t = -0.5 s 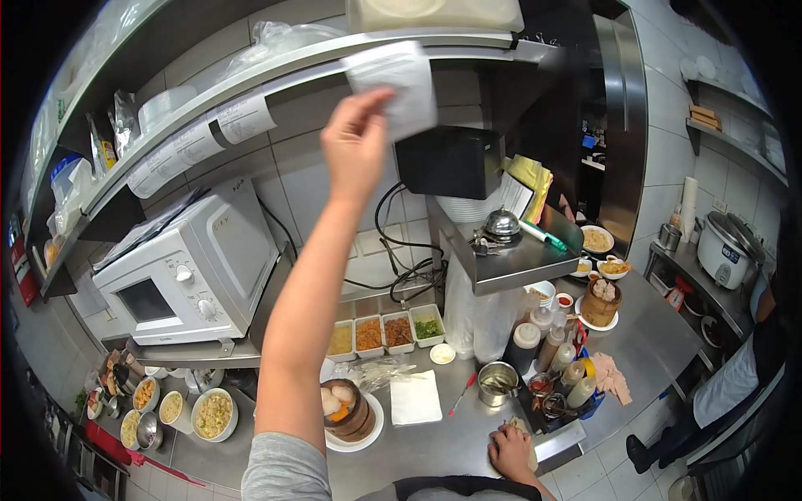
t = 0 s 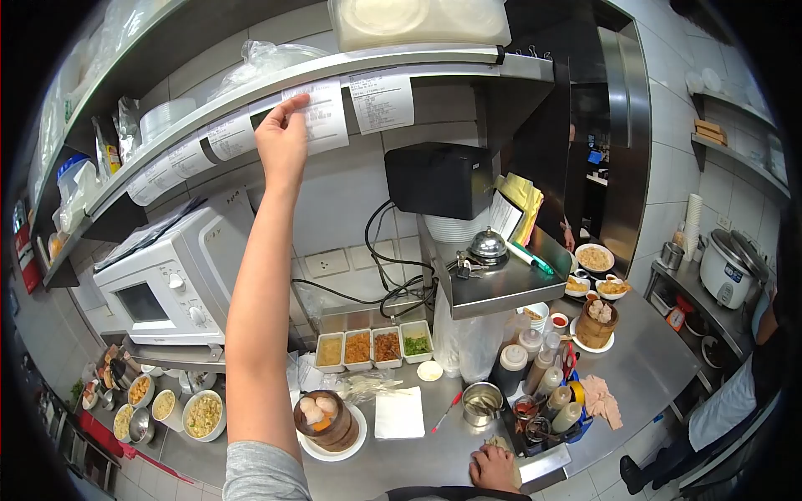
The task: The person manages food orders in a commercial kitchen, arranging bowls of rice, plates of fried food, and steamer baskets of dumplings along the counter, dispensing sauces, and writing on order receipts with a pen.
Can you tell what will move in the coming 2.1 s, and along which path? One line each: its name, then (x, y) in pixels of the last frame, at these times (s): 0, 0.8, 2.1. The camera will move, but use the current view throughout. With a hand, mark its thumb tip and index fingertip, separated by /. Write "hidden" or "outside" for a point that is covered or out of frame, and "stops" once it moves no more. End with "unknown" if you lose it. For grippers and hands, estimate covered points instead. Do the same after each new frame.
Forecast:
white paper order receipt: (317, 116) (407, 186) hidden
left hand: (298, 117)/(304, 99) (389, 205)/(391, 183) (282, 386)/(275, 379)
right hand: (472, 466)/(474, 456) (473, 461)/(474, 455) (455, 461)/(461, 455)

